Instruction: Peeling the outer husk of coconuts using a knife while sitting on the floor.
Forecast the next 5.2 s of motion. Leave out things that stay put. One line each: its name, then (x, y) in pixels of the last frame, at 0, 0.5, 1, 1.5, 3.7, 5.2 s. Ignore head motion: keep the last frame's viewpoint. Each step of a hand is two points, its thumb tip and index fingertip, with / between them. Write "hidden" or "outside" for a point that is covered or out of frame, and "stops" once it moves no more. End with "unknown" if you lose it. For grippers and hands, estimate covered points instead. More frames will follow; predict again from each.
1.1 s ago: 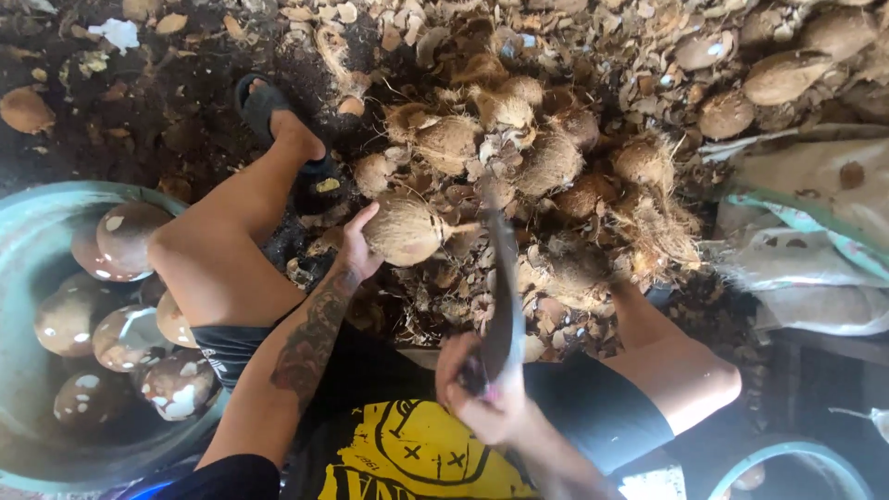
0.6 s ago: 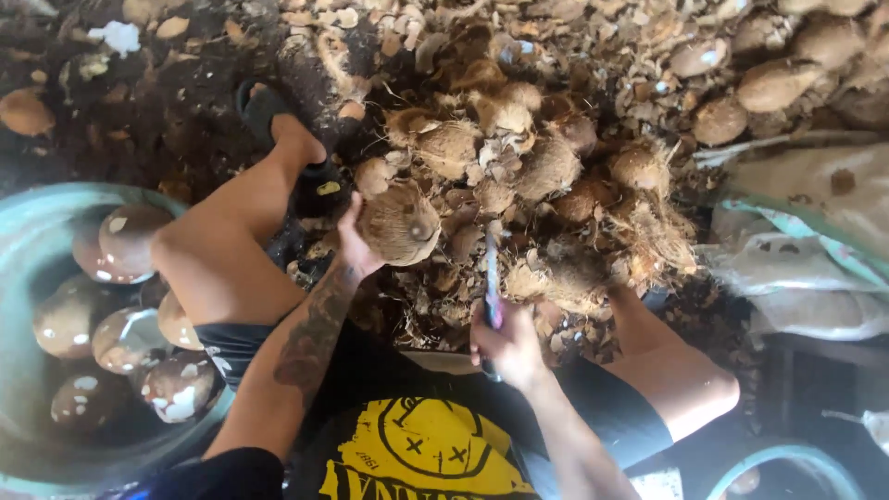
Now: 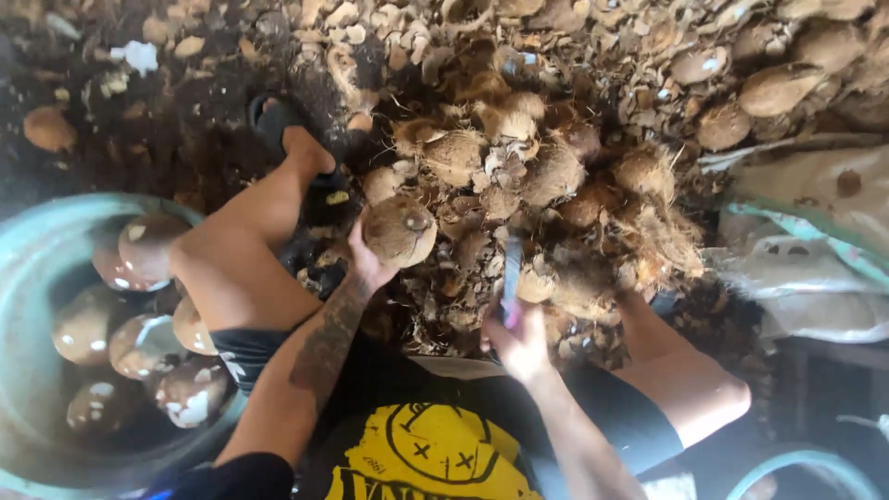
brown coconut: (399, 232) (399, 246) (400, 241) (405, 253) (401, 242) (398, 241)
large knife with purple handle: (511, 279) (491, 294) (478, 305) (453, 297) (449, 288) (479, 279)
left hand: (363, 211)/(398, 206) (369, 212)/(398, 207) (364, 208)/(397, 206) (394, 214)/(393, 218) (370, 209)/(400, 212) (359, 212)/(395, 207)
right hand: (484, 324)/(482, 349) (485, 340)/(480, 342) (465, 345)/(465, 357) (449, 353)/(455, 364) (453, 341)/(459, 345) (468, 341)/(467, 345)

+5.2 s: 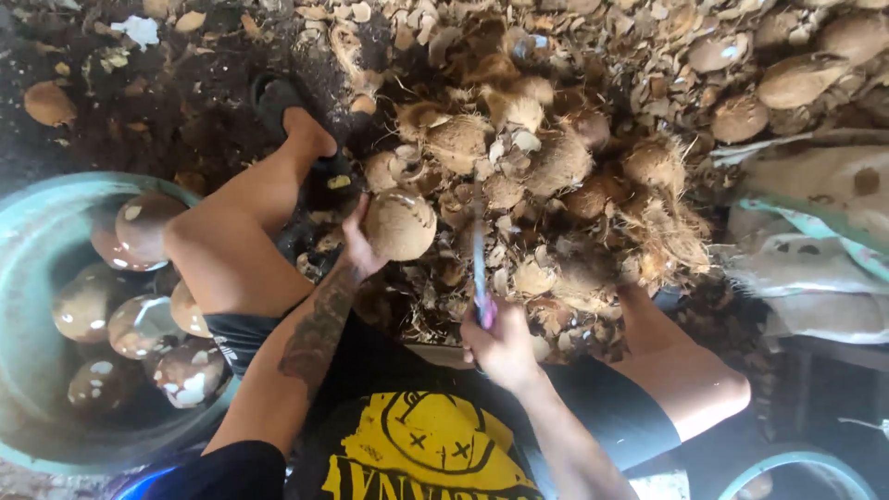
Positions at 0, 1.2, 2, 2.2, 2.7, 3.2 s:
large knife with purple handle: (479, 267) (484, 268) (580, 362) (533, 336) (448, 288) (531, 331)
left hand: (360, 194)/(396, 190) (372, 193)/(413, 193) (369, 190)/(403, 188) (369, 190)/(403, 183) (378, 197)/(404, 197) (386, 201)/(401, 206)

